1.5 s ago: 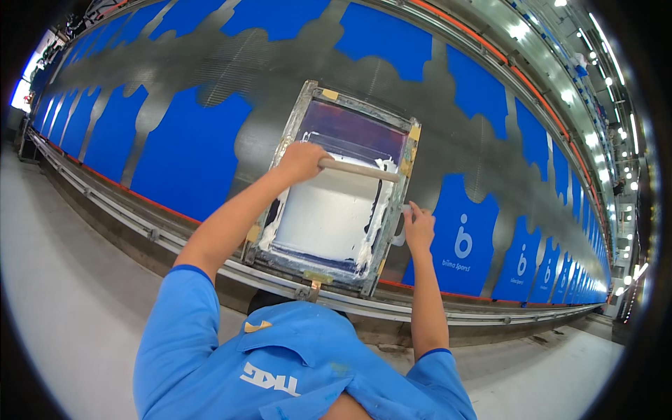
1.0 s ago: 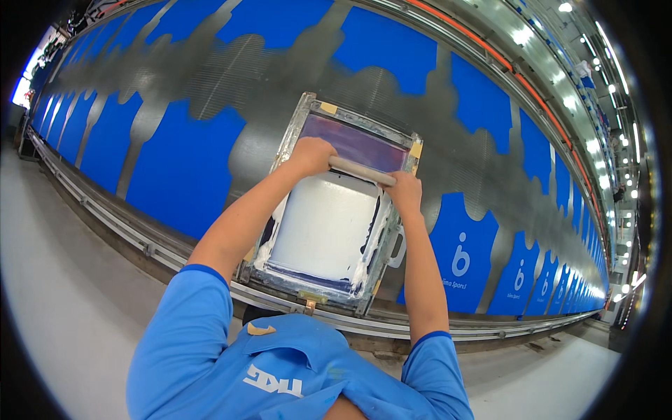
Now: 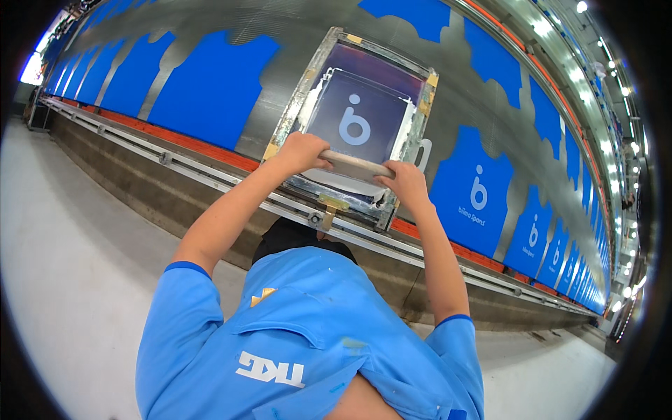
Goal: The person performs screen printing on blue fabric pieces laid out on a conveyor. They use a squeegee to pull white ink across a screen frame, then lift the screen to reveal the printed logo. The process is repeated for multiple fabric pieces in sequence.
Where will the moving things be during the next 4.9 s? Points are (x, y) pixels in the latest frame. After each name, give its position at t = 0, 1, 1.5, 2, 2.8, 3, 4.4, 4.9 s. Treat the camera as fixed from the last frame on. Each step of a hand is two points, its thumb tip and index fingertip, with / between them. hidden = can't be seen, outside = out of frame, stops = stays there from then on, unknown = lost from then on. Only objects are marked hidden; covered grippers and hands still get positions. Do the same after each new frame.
metal screen printing frame: (355, 126) (357, 154) (379, 113) (399, 112) (356, 134) stops
wooden squeegee: (352, 166) (381, 118) (379, 148) (379, 179) (356, 166) (379, 109) (343, 172) (371, 126)
left hand: (331, 168)/(321, 156) (371, 118)/(361, 104) (349, 145)/(364, 135) (344, 172)/(353, 161) (315, 166)/(336, 152) (343, 101)/(356, 96) (324, 176)/(311, 165) (357, 128)/(344, 110)
right hand: (377, 179)/(385, 170) (415, 183)/(415, 180) (447, 135)/(446, 131) (469, 145)/(465, 143) (428, 160)/(426, 157) (423, 160)/(432, 147) (358, 185)/(370, 180) (425, 148)/(428, 146)

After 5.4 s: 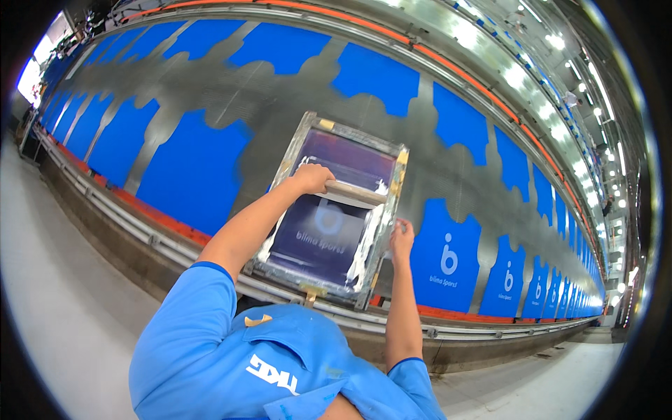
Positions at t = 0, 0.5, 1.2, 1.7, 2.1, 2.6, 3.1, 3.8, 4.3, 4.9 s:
metal screen printing frame: (332, 209) (342, 192) (336, 203) (332, 203) (338, 200) (338, 200) (338, 200) (338, 200) (334, 213) (346, 202)
wooden squeegee: (348, 193) (333, 263) (322, 281) (333, 234) (356, 171) (345, 209) (324, 261) (338, 227) (355, 184) (336, 269)
left hand: (324, 193)/(332, 184) (295, 266)/(319, 251) (287, 278)/(301, 267) (298, 237)/(313, 224) (327, 169)/(333, 163) (315, 203)/(326, 197) (293, 261)/(303, 251) (330, 232)/(316, 216) (334, 186)/(342, 174) (306, 269)/(328, 258)
right hand: (397, 221)/(396, 219) (420, 189)/(418, 186) (411, 220)/(409, 218) (400, 221)/(399, 218) (383, 184)/(390, 170) (371, 221)/(372, 211) (356, 275)/(355, 262) (373, 227)/(376, 224) (394, 233)/(396, 228) (420, 201)/(418, 198)

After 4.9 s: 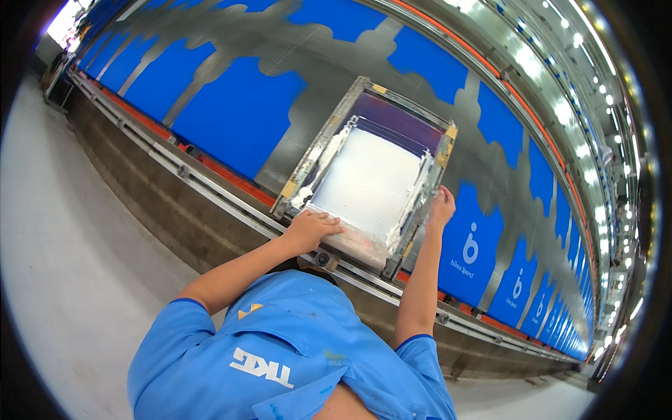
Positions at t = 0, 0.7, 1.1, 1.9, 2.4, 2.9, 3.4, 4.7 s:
metal screen printing frame: (370, 176) (357, 181) (357, 184) (354, 178) (354, 178) (354, 178) (354, 178) (358, 152)
wooden squeegee: (349, 241) (325, 252) (332, 258) (385, 149) (349, 214) (342, 231) (353, 210) (333, 229)
left hand: (318, 237)/(342, 229) (290, 240)/(301, 231) (290, 248)/(315, 239) (354, 139)/(363, 136) (315, 203)/(329, 197) (319, 228)/(318, 213) (341, 207)/(331, 191) (299, 225)/(316, 211)
right hand: (442, 190)/(441, 186) (427, 206)/(425, 203) (429, 212)/(427, 208) (404, 167)/(410, 161) (378, 232)/(381, 220) (365, 246)/(373, 236) (380, 217)/(385, 217) (442, 170)/(434, 168)

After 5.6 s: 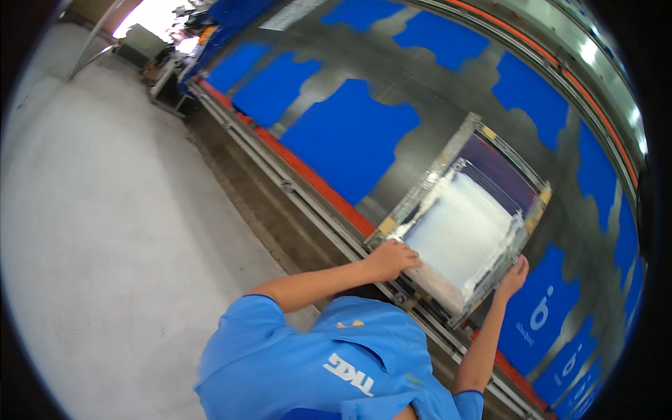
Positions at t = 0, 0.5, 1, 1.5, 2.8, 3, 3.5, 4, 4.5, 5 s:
metal screen printing frame: (462, 220) (452, 201) (452, 201) (452, 201) (452, 201) (452, 201) (452, 201) (436, 210) (442, 216) (443, 210)
wooden squeegee: (430, 280) (469, 177) (454, 208) (414, 253) (436, 231) (443, 232) (434, 246) (461, 185) (423, 264) (422, 259)
left hand: (400, 264)/(418, 261) (442, 169)/(451, 164) (430, 192)/(441, 190) (380, 239)/(400, 235) (412, 228)/(413, 218) (430, 235)/(418, 219) (428, 242)/(415, 221) (439, 180)/(447, 171) (394, 255)/(416, 250) (391, 248)/(395, 238)
right hand: (522, 257)/(521, 255) (498, 206)/(511, 191) (474, 226)/(478, 219) (439, 278)/(442, 263) (455, 249)/(461, 242) (457, 249)/(463, 245) (456, 262)/(462, 253) (485, 247)/(483, 244) (502, 230)/(500, 225) (505, 233)/(501, 229)

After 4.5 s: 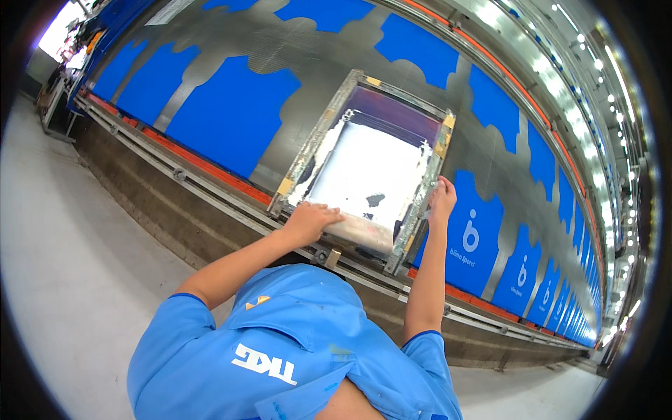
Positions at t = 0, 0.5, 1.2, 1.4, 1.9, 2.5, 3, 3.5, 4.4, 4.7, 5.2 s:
metal screen printing frame: (366, 170) (367, 163) (384, 149) (380, 151) (380, 146) (380, 146) (380, 146) (380, 146) (383, 153) (401, 150) (379, 131)
wooden squeegee: (355, 230) (352, 224) (354, 228) (380, 181) (402, 119) (365, 187) (364, 192) (370, 139) (363, 211) (366, 233) (337, 218)
left hand: (320, 225)/(343, 215) (314, 218)/(317, 205) (310, 219)/(337, 207) (338, 175)/(362, 165) (371, 111)/(378, 107) (328, 176)/(346, 171) (346, 193)/(337, 177) (355, 141)/(345, 123) (327, 206)/(350, 195) (328, 224)/(348, 212) (299, 209)/(314, 195)
right hand: (441, 182)/(438, 178) (444, 184)/(440, 182) (441, 186)/(439, 184) (439, 183)/(437, 181) (428, 139)/(435, 128) (396, 205)/(398, 193) (384, 207)/(393, 203) (418, 175)/(426, 173) (445, 173)/(443, 170) (464, 177)/(462, 174) (438, 174)/(436, 173)

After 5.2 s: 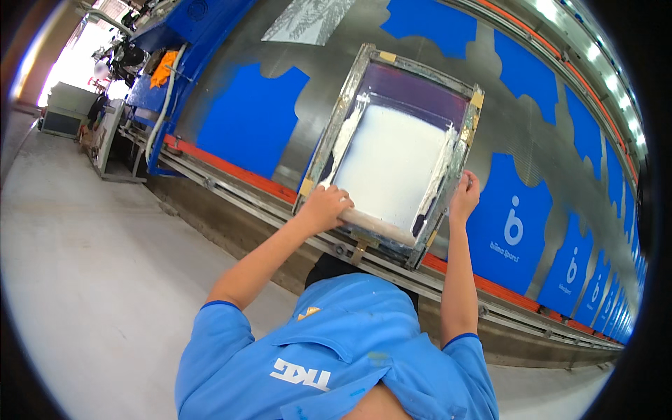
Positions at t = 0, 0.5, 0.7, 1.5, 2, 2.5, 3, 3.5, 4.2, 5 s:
metal screen printing frame: (392, 155) (394, 169) (394, 166) (394, 166) (394, 166) (394, 166) (394, 166) (395, 173) (391, 160) (389, 158)
wooden squeegee: (373, 227) (399, 190) (415, 144) (403, 188) (375, 224) (387, 203) (416, 143) (395, 220) (376, 224) (401, 156)
left hand: (340, 221)/(351, 208) (364, 186)/(380, 177) (386, 141)/(393, 132) (372, 179)/(381, 173) (349, 218)/(356, 206) (375, 204)/(366, 188) (395, 145)/(398, 130) (367, 213)/(384, 205) (347, 222)/(352, 209) (366, 153)/(379, 146)
right hand: (466, 176)/(464, 175) (461, 196)/(462, 192) (459, 188)/(471, 175) (430, 203)/(433, 196) (404, 238)/(407, 227) (408, 207)/(418, 205) (452, 208)/(458, 204) (476, 176)/(477, 172) (469, 173)/(466, 171) (455, 187)/(463, 179)

